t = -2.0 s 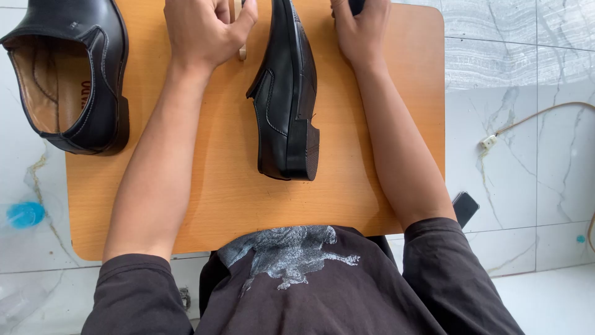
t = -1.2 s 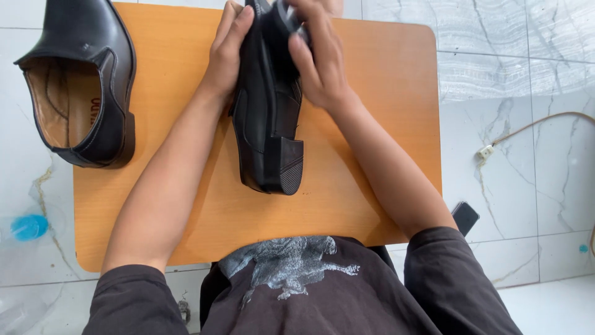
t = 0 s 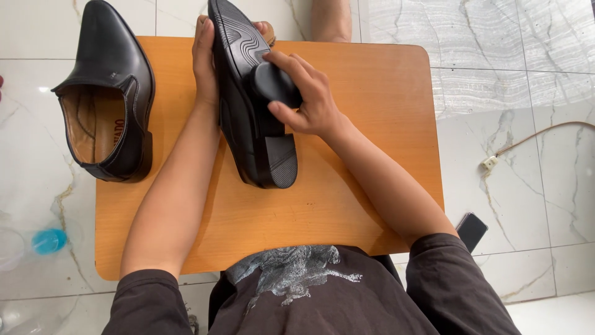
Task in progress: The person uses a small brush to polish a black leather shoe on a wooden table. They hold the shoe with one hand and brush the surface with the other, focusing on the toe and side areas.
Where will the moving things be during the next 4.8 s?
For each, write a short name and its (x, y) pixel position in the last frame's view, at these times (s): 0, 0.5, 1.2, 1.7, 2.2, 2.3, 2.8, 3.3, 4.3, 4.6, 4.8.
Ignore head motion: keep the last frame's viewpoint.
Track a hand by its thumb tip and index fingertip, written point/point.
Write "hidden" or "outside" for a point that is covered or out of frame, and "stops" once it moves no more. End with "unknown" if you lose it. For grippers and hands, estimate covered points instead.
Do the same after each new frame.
black leather slip-on shoe: (251, 95) (252, 97) (247, 101) (244, 123) (247, 120) (250, 120) (248, 125) (246, 123) (243, 140) (254, 159) (268, 124)
small black shoe brush: (275, 85) (273, 99) (275, 99) (271, 87) (278, 55) (288, 52) (283, 60) (276, 52) (266, 127) (271, 150) (255, 195)
wooden-handled dauber brush: (267, 33) (246, 31) (236, 25) (229, 20) outside stops
left hand: (202, 18)/(241, 24) (225, 17)/(215, 36) (233, 17)/(230, 13) (240, 39)/(253, 38) (246, 37)/(262, 41) (250, 38)/(268, 43) (252, 40)/(269, 40) (247, 38)/(267, 41) (261, 59)/(269, 55) (287, 78)/(282, 72) (286, 73)/(282, 65)
right hand: (270, 103)/(270, 54) (272, 115)/(267, 70) (273, 118)/(272, 72) (264, 106)/(274, 64) (280, 68)/(287, 44) (287, 61)/(294, 42) (280, 78)/(291, 35) (282, 67)/(283, 23) (246, 146)/(257, 107) (253, 162)/(265, 138) (246, 206)/(257, 186)

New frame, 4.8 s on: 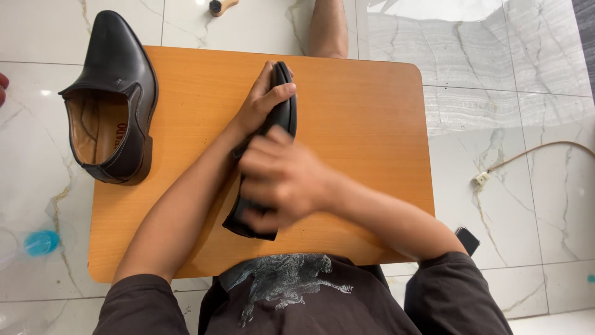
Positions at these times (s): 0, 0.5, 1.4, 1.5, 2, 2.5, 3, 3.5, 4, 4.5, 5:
black leather slip-on shoe: (271, 135) (271, 144) (271, 143) (272, 146) (267, 149) (269, 150) (291, 143) (293, 159) stops
small black shoe brush: (258, 201) (254, 209) (248, 223) (252, 214) (271, 173) (284, 142) (318, 96) (306, 112) (312, 96) (307, 111) (280, 160)
left hand: (292, 88)/(287, 79) (288, 84)/(284, 75) (289, 81)/(287, 74) (291, 82)/(288, 74) (289, 80)/(289, 72) (269, 79)/(277, 78) (260, 91)/(287, 53) (275, 96)/(302, 106) (286, 90)/(314, 88) (284, 86)/(313, 67) (284, 87)/(306, 99)
right hand: (249, 211)/(261, 192) (241, 256)/(251, 236) (244, 244)/(251, 229) (255, 194)/(263, 181) (254, 191)/(272, 169) (263, 151)/(288, 133) (320, 69)/(330, 82) (293, 100)/(308, 91) (313, 75)/(329, 84) (288, 99)/(313, 99) (273, 170)/(286, 135)

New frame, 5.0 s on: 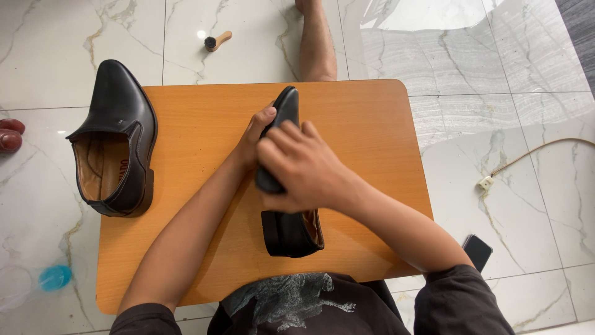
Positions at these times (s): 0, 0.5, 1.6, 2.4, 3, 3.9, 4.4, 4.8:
black leather slip-on shoe: (288, 173) (293, 167) (292, 197) (292, 173) (287, 196) (291, 184) (280, 183) (279, 171)
small black shoe brush: (271, 178) (271, 263) (274, 190) (253, 250) (276, 166) (299, 120) (293, 124) (295, 105)
left hand: (270, 108)/(294, 117) (282, 112)/(301, 108) (286, 119)/(302, 124) (294, 121)/(308, 116) (301, 126)/(305, 123) (278, 104)/(303, 104) (276, 99)/(294, 110) (260, 95)/(294, 112)
right hand: (264, 188)/(274, 154) (265, 275)/(261, 246) (265, 199)/(264, 176) (244, 248)/(248, 228) (256, 169)/(264, 157) (283, 110)/(295, 109) (282, 107)/(295, 105) (305, 89)/(302, 94)

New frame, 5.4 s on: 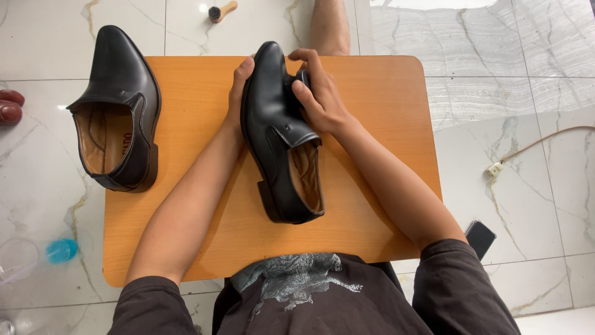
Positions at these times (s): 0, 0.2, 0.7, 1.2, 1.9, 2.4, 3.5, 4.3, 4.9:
black leather slip-on shoe: (280, 135) (280, 131) (286, 142) (282, 142) (281, 144) (283, 142) (283, 160) (281, 165) (276, 160)
small black shoe brush: (299, 87) (300, 91) (307, 92) (310, 77) (312, 82) stops
left hand: (245, 57)/(274, 58) (249, 54)/(279, 65) (280, 86)/(293, 86) (287, 95)/(294, 78) (288, 95)/(294, 81) (288, 93)/(296, 76) (300, 110)/(306, 88) (305, 121)/(310, 90) (299, 114)/(305, 95)
right hand: (293, 83)/(296, 53) (298, 87)/(295, 59) (301, 91)/(304, 52) (304, 79)/(304, 55) (306, 73)/(308, 49) (311, 70)/(311, 52) (311, 65)/(319, 61) (311, 65)/(319, 66) (317, 68)/(319, 70)

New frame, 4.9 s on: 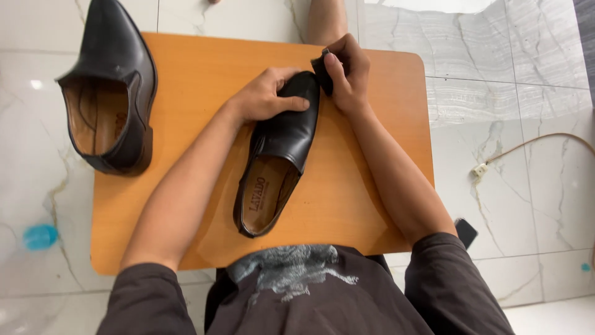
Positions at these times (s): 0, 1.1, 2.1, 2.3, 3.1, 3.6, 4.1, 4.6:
black leather slip-on shoe: (280, 151) (275, 101) (272, 89) (271, 89) (287, 96) (295, 66) (291, 68) (290, 63)
small black shoe brush: (324, 72) (318, 79) (310, 86) (310, 89) (320, 81) (322, 78) (320, 85) (330, 79)
left hand: (308, 106)/(314, 86) (270, 41)/(263, 36) (254, 29)/(248, 26) (252, 27)/(245, 26) (279, 71)/(285, 44) (271, 48)/(278, 10) (272, 57)/(273, 27) (267, 53)/(267, 33)
right hand: (330, 59)/(331, 61) (318, 65)/(320, 64) (309, 78)/(310, 77) (315, 85)/(307, 79) (340, 69)/(319, 67) (327, 78)/(321, 64) (331, 77)/(336, 65) (341, 64)/(342, 67)

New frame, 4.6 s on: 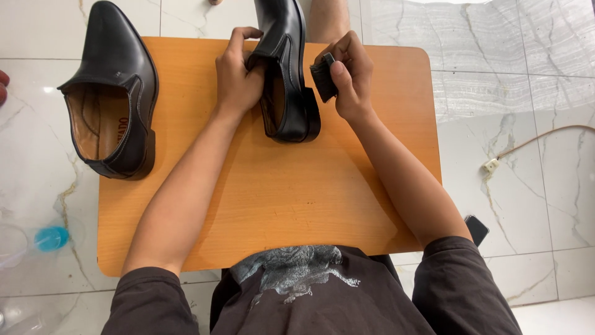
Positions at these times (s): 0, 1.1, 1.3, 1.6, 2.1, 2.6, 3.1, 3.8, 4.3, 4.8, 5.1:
left hand: (262, 54)/(261, 34) (253, 50)/(249, 29) stops
right hand: (335, 62)/(336, 65) (337, 63)/(337, 68) (335, 56)/(337, 69) (325, 58)/(333, 71) (340, 56)/(341, 71) (337, 53)/(339, 67) (328, 55)/(337, 69) (330, 64)/(337, 76) (341, 56)/(331, 51) (338, 53)/(325, 60) (344, 58)/(323, 62)

